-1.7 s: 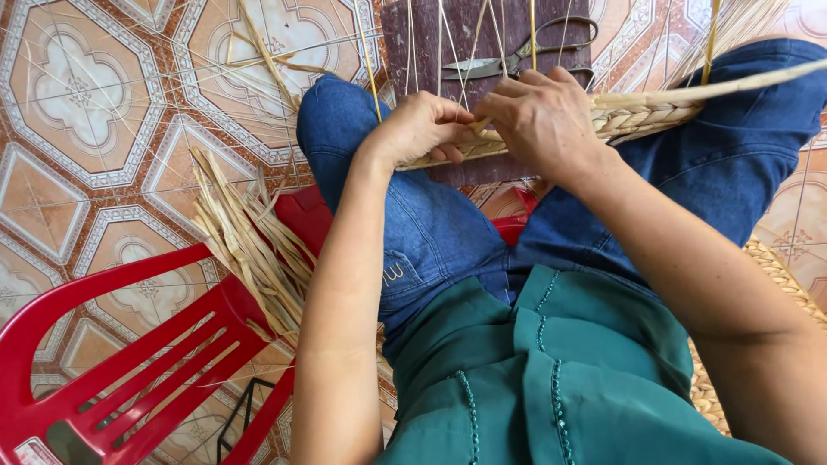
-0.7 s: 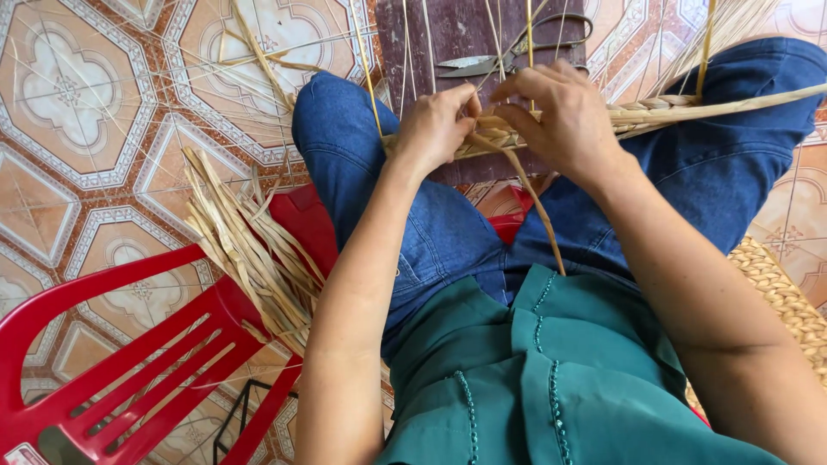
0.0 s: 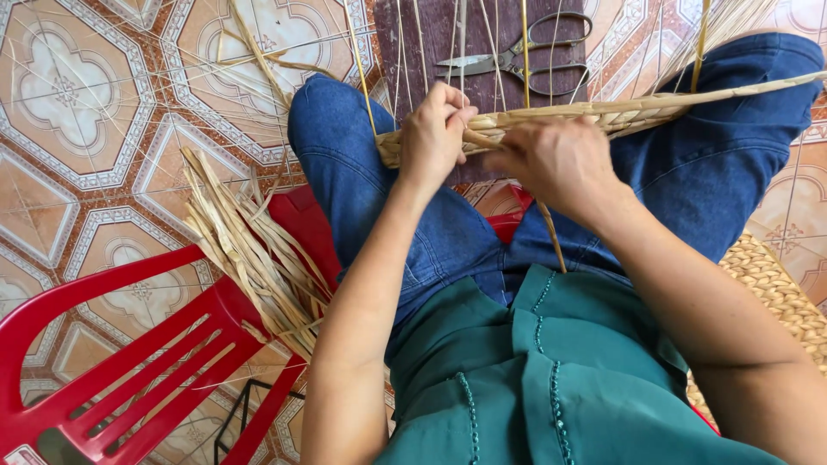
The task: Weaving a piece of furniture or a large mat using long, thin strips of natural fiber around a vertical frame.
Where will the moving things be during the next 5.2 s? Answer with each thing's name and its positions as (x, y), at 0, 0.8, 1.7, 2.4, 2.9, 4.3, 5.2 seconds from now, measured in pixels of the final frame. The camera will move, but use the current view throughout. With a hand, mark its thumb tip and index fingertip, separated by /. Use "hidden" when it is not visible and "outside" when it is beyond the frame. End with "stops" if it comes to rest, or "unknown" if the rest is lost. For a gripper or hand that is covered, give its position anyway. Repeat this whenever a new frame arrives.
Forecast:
long dried fiber strip: (548, 220) (502, 77) (527, 125) hidden hidden (716, 124) (718, 106)
long dried fiber strip: (685, 98) (679, 201) (713, 209) (696, 138) (536, 52) hidden (553, 32)
left hand: (469, 104)/(462, 100) (475, 118)/(476, 114) (471, 103)/(460, 96) (494, 118)/(499, 118) (493, 114)/(489, 112) (502, 106)/(497, 84) (516, 103)/(516, 101)
right hand: (494, 162)/(512, 146) (503, 83)/(501, 86) (538, 120)/(560, 106) (525, 128)/(542, 121) (515, 97)/(527, 98) (554, 124)/(561, 110) (551, 63)/(547, 36)

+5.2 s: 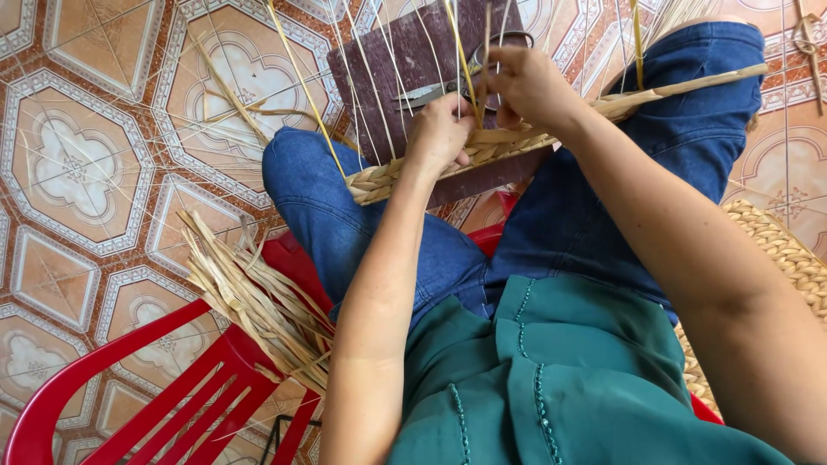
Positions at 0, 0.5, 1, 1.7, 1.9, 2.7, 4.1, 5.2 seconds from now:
wire weaving frame with braided fiber edge: (498, 145) (499, 142) (498, 144) (501, 143) (503, 142) (505, 143) (490, 131) (494, 123)
long dried fiber strip: (659, 93) (666, 141) (551, 49) hidden hidden (540, 82) (542, 112) hidden
long dried fiber strip: (486, 52) (570, 98) (607, 80) (681, 46) (693, 81) (691, 112) (689, 124) (542, 106)
left hand: (470, 119)/(471, 117) (455, 120)/(452, 100) (500, 120)/(494, 119) (497, 115)/(505, 114) (502, 113)/(513, 104) (517, 113)/(515, 114) (422, 115)/(421, 98) (205, 297)/(202, 282)
right hand: (492, 79)/(485, 54) (556, 106)/(549, 109) (529, 116)/(530, 106) (532, 102)/(532, 77) (549, 108)/(566, 88) (555, 81)/(548, 73) (555, 96)/(578, 90) (569, 85)/(577, 74)

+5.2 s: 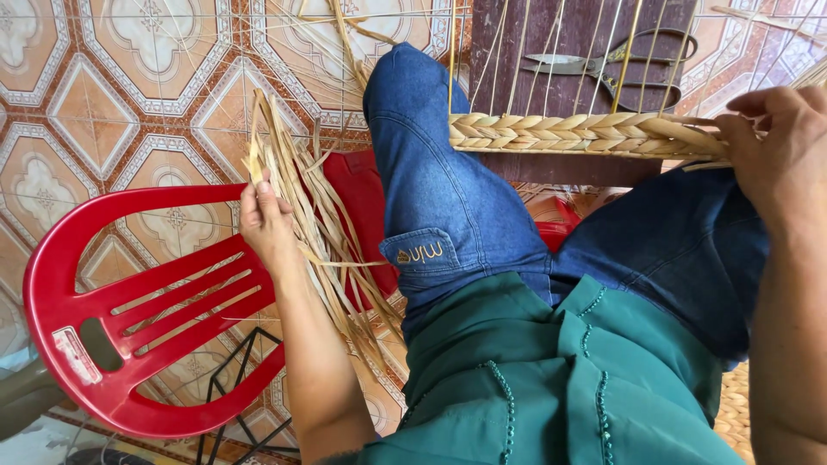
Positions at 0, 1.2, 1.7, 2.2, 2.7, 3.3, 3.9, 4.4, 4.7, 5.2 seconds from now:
long dried fiber strip: (685, 133) (688, 149) stops
twisted fiber strip with frayed end: hidden hidden hidden (758, 211) (705, 216) (694, 220) (679, 220) (670, 215) (677, 220) (663, 217)
thin curled fiber strip: hidden hidden hidden (262, 160) (253, 204) (312, 235) (268, 251) (249, 296) (212, 283) (286, 233)
left hand: (268, 188)/(270, 173) (516, 178)/(517, 172) (365, 137)/(364, 125) (278, 174)/(282, 175) (265, 217)/(274, 216) (323, 235)/(315, 240) (279, 253)/(301, 257) (219, 260)/(220, 254) (183, 241)/(183, 240) (359, 206)/(342, 207)

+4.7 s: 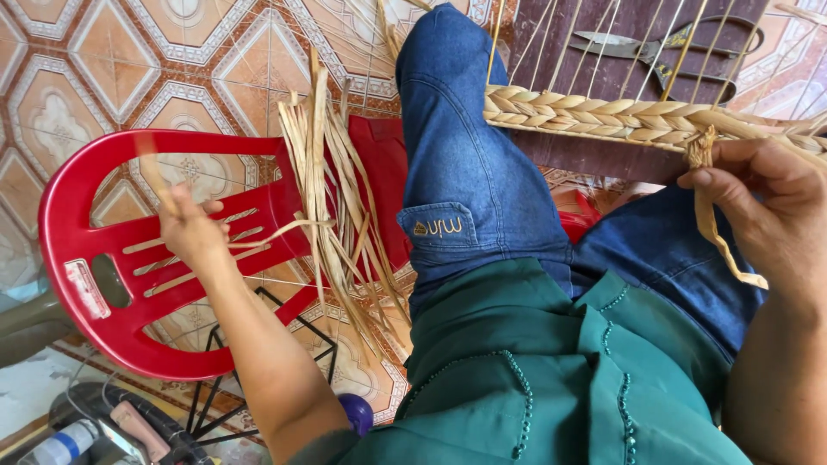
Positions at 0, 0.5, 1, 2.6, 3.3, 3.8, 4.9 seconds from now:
wire weaving frame with braided fiber edge: (659, 124) (659, 124) (659, 124) (685, 108) (668, 105) (673, 105) (684, 108)
twisted fiber strip with frayed end: (706, 220) (692, 215) (644, 241) outside stops
pale flat fiber strip: hidden (325, 161) (392, 115) hidden outside outside outside
thin curled fiber strip: (213, 239) (292, 194) stops
left hand: (185, 191)/(186, 190) (370, 174)/(353, 174) (402, 158)/(404, 151) (744, 124)/(773, 82) (725, 89)/(727, 82) (717, 103)/(725, 93) (743, 93)/(720, 95)
right hand: (697, 171)/(698, 159) (688, 169)/(692, 161) (635, 161)/(630, 152) outside (755, 96)/(763, 90) (719, 93)/(723, 81) outside

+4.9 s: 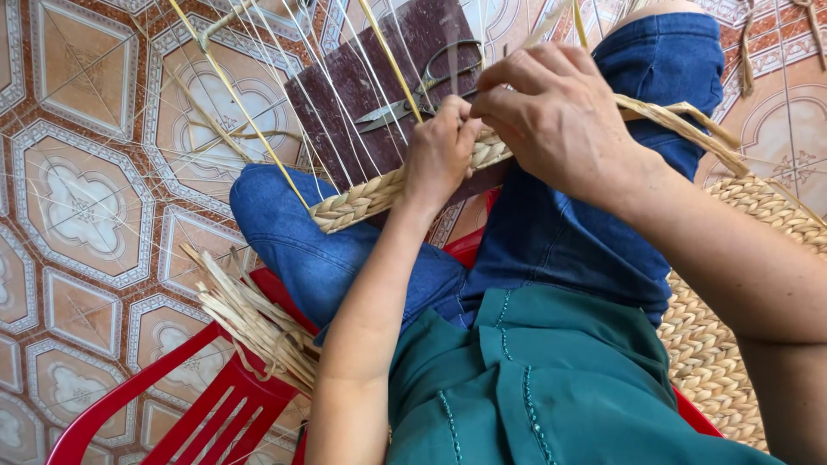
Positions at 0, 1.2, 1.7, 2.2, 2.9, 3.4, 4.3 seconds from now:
long dried fiber strip: (582, 118) (582, 118) (582, 118) (596, 44) (676, 114) stops
pale flat fiber strip: (672, 123) (515, 99) (529, 106) (687, 94) (520, 56) (602, 66) (699, 36)
left hand: (487, 119)/(478, 125) (484, 122)/(485, 120) (454, 114)/(448, 106) (483, 115)/(498, 110) (489, 121)/(489, 119) (485, 129)/(494, 110) (515, 121)/(521, 105)
right hand: (486, 119)/(487, 105) (527, 98)/(516, 66) (543, 109)/(556, 78) (531, 117)/(533, 112) (526, 90)/(531, 73) (501, 87)/(513, 70) (540, 116)/(542, 71)

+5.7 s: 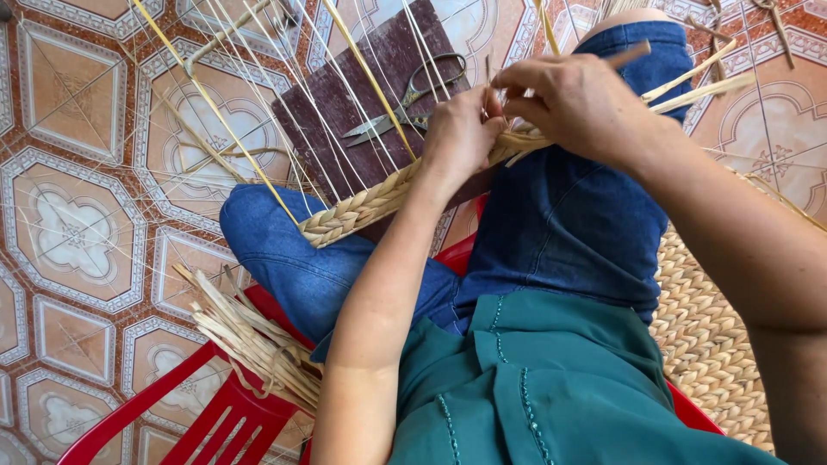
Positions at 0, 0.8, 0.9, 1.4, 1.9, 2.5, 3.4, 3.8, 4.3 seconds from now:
long dried fiber strip: (620, 58) (515, 138) (617, 74) (599, 100) (578, 131) stops
pale flat fiber strip: (685, 90) (688, 88) (684, 92) (727, 24) (523, 53) (537, 41) (692, 30) (693, 67) (568, 94)
left hand: (498, 120)/(500, 110) (501, 107)/(481, 81) (494, 93)/(489, 88) (515, 110)/(505, 119) (508, 114)/(507, 112) (514, 102)/(514, 104) (497, 86)/(508, 93) (459, 82)/(461, 73) (537, 91)/(516, 61)
right hand: (500, 110)/(498, 99) (530, 147)/(559, 132) (526, 140)/(549, 125) (541, 68)/(554, 43) (517, 46)/(526, 45) (572, 60)/(547, 61) (587, 98)/(607, 87) (564, 101)/(566, 90) (591, 96)/(596, 77)

